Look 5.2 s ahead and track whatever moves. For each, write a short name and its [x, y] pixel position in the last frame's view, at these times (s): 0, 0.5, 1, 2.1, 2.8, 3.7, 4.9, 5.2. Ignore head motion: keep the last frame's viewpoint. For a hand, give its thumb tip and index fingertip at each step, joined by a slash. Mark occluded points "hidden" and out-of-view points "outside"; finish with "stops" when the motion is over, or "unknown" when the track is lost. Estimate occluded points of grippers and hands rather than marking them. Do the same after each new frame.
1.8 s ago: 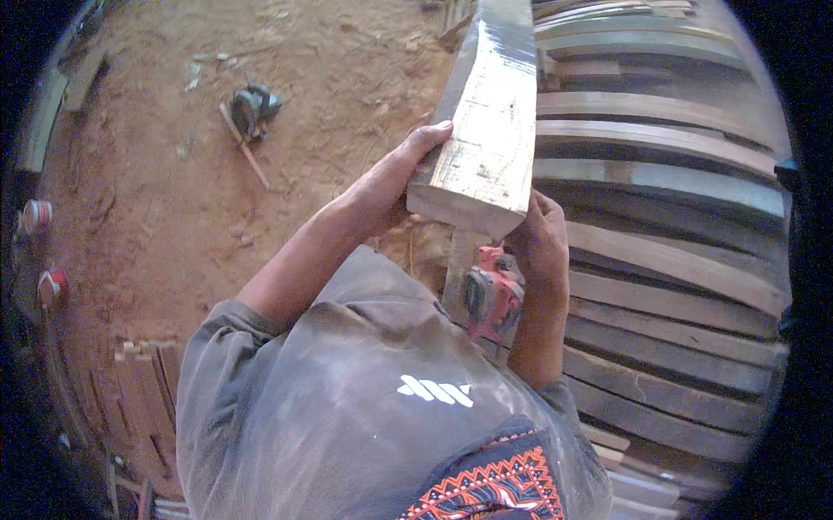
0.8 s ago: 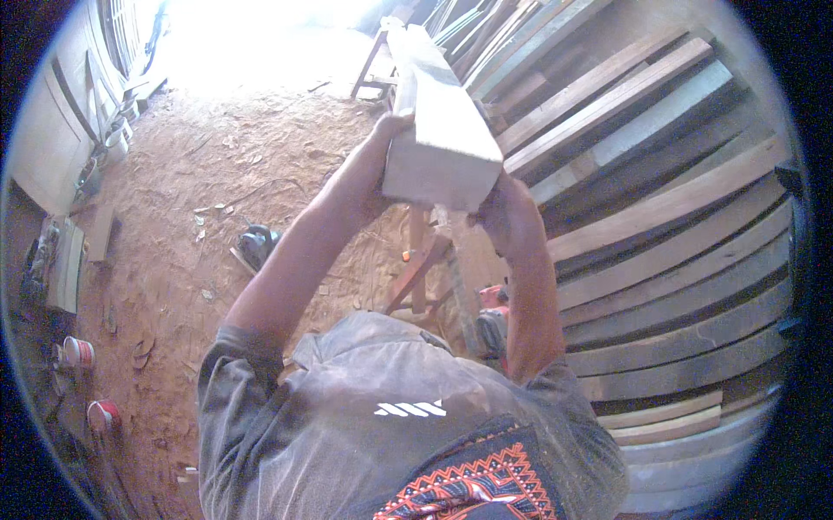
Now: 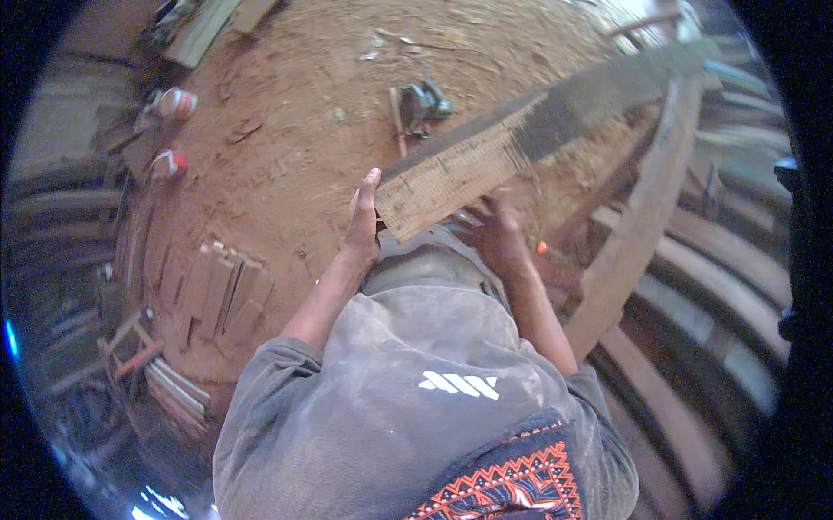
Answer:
long wooden beam: [553, 120] [524, 140] [539, 148] [599, 144] [572, 143] [609, 230] [663, 349] [676, 351]
left hand: [371, 172]/[397, 174] [343, 167]/[353, 170] [358, 151]/[375, 157] [392, 67]/[413, 35] [422, 145]/[414, 143] [501, 325]/[482, 287] [577, 459]/[613, 426] [595, 468]/[629, 439]
right hand: [498, 193]/[469, 190] [592, 127]/[573, 123] [601, 127]/[580, 130] [655, 122]/[632, 109] [467, 182]/[446, 181] [519, 316]/[498, 293] [586, 456]/[608, 442] [604, 461]/[623, 450]

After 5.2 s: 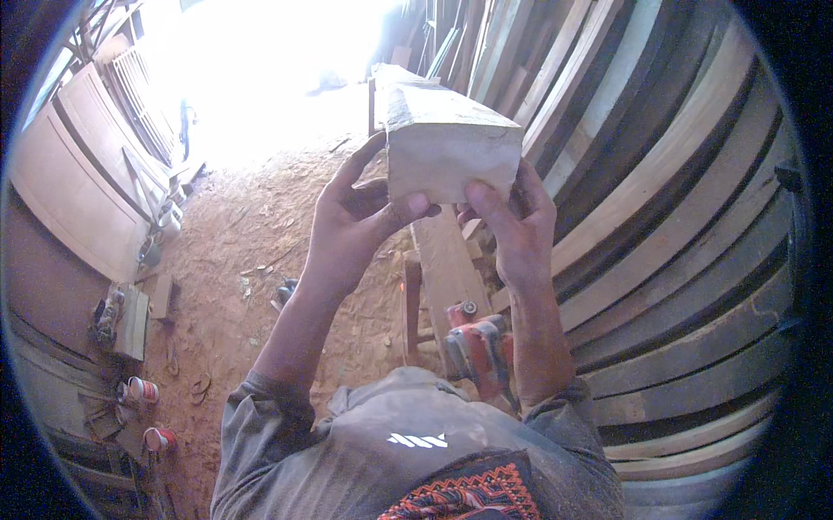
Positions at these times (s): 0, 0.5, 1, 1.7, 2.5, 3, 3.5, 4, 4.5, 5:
long wooden beam: [429, 110] [382, 127] [370, 125] [395, 181] [407, 223] [403, 203] stops
red electric hand planer: [478, 351] [478, 351] [478, 351] [478, 351] [478, 351] [462, 341] [445, 306] [413, 227] [431, 364] [451, 360]
left hand: [426, 194]/[387, 140] [373, 200]/[356, 156] [350, 194]/[339, 154] [380, 291]/[378, 297] [411, 331]/[406, 333] [405, 342]/[394, 332] [352, 360]/[353, 363] [347, 312]/[347, 310] [462, 340]/[461, 335] [469, 335]/[472, 336]
right hand: [474, 183]/[488, 147] [420, 197]/[460, 157] [403, 196]/[445, 152] [408, 328]/[429, 289] [497, 347]/[485, 368] [481, 345]/[478, 368] [457, 317]/[458, 306] [423, 189]/[415, 213] [453, 366]/[448, 390] [466, 362]/[465, 381]

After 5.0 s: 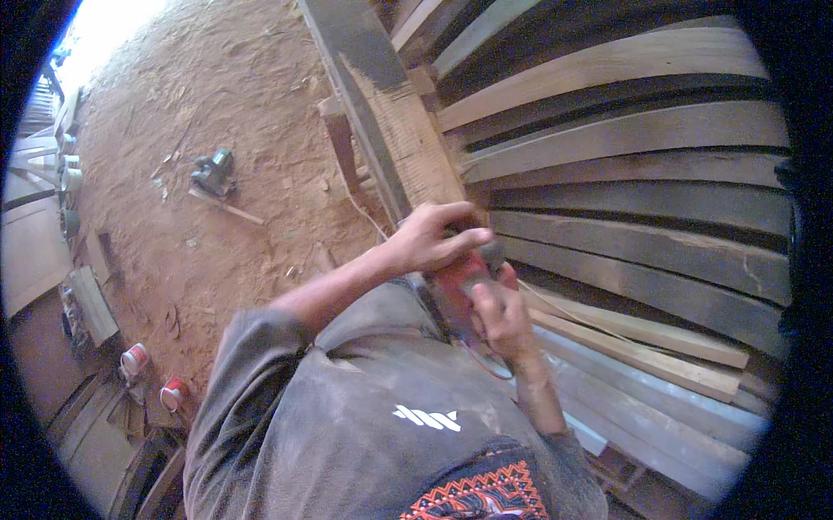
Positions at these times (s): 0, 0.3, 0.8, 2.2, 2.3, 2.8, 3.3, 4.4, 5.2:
red electric hand planer: [463, 279] [402, 171] [440, 259] [471, 239] [472, 244] [428, 181] [357, 80] [430, 222] [419, 135]
left hand: [480, 237]/[477, 228] [286, 229]/[291, 230] [258, 297]/[260, 301] [375, 173]/[381, 181] [375, 172]/[381, 180] [377, 167]/[383, 177] [379, 163]/[380, 170] [260, 279]/[266, 279] [376, 171]/[380, 176]
right hand: [487, 288]/[481, 298] [422, 161]/[422, 176] [476, 266]/[471, 299] [506, 248]/[501, 279] [508, 255]/[503, 289] [460, 185]/[464, 207] [382, 14]/[385, 52] [469, 227]/[468, 271] [447, 118]/[451, 148]

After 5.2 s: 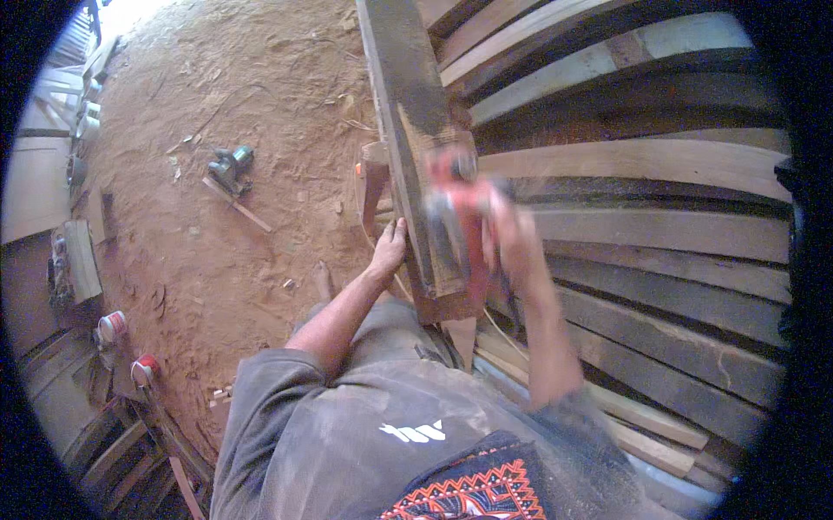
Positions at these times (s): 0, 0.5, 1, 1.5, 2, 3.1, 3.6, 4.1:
red electric hand planer: [465, 218] [483, 307] [447, 150] [438, 173] [455, 315] [454, 184] [453, 167] [482, 314]
left hand: [401, 218]/[401, 221] [398, 218]/[399, 221] [399, 216]/[398, 221] [409, 215]/[406, 218] [257, 303]/[260, 308] [391, 225]/[390, 223] [403, 234]/[400, 231] [402, 236]/[401, 231]
right hand: [490, 203]/[485, 228] [495, 336]/[502, 309] [469, 107]/[453, 135] [458, 173]/[454, 141] [479, 338]/[466, 343] [477, 154]/[468, 168] [484, 131]/[462, 153] [510, 324]/[493, 347]

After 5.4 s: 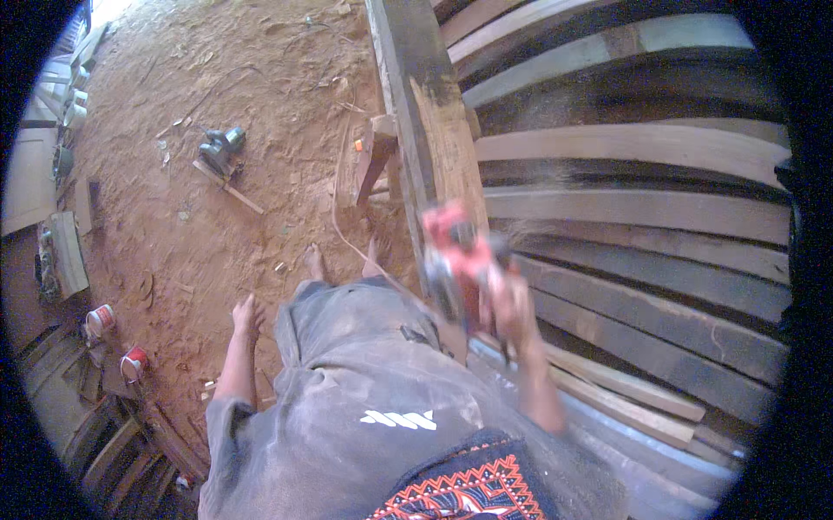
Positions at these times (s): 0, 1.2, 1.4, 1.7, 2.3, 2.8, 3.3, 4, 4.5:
red electric hand planer: [462, 263] [462, 117] [490, 248] [476, 199] [495, 273] [469, 216] [442, 113] [453, 94] [483, 278]
left hand: [252, 293]/[251, 297] [335, 227]/[332, 215] [283, 274]/[277, 273] [290, 268]/[287, 268] [267, 295]/[267, 298] [288, 243]/[285, 240] [309, 221]/[306, 212] [313, 248]/[310, 246] [279, 277]/[278, 278]
right hand: [496, 273]/[482, 296] [486, 65]/[464, 93] [516, 261]/[504, 262] [500, 182]/[486, 183] [525, 281]/[512, 311] [480, 226]/[475, 199] [463, 64]/[439, 89] [477, 41]/[455, 67] [500, 301]/[498, 288]

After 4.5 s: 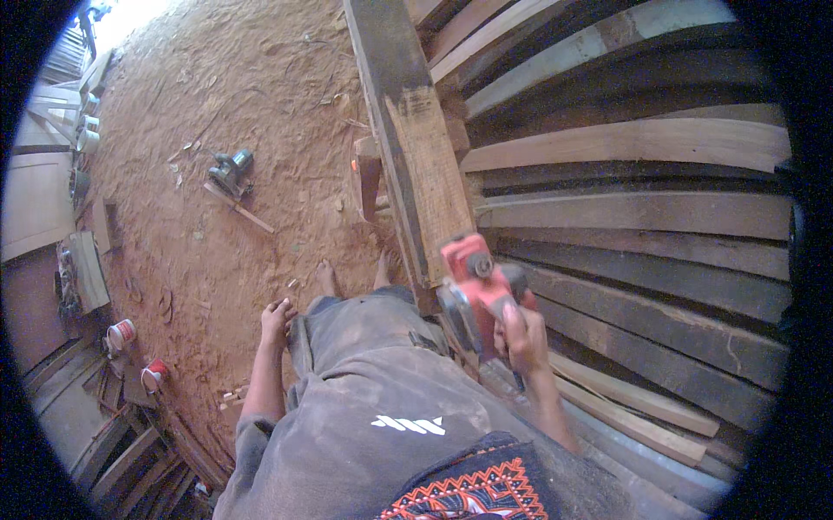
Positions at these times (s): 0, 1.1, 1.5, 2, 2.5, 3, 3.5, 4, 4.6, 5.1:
long wooden beam: [391, 55] [391, 55] [391, 55] [391, 55] [371, 91] [225, 139] [136, 217] [144, 164] [115, 85] [170, 22]
red electric hand planer: [480, 296] [400, 122] [471, 307] [407, 133] [484, 335] [486, 334] [480, 339] [481, 320] [433, 316] hidden
left hand: [287, 296]/[287, 297] [317, 256]/[315, 249] [276, 297]/[275, 298] [360, 272]/[349, 254] [410, 271]/[372, 220] [269, 322]/[254, 285] [218, 343]/[228, 320] [221, 321]/[224, 309] [130, 275]/[147, 275] [110, 271]/[129, 269]
right hand: [497, 320]/[496, 306] [424, 70]/[415, 100] [499, 307]/[490, 337] [425, 76]/[412, 103] [520, 332]/[500, 349] [509, 331]/[499, 345] [519, 314]/[502, 328] [517, 306]/[510, 329] [414, 189]/[434, 189] outside/[304, 21]

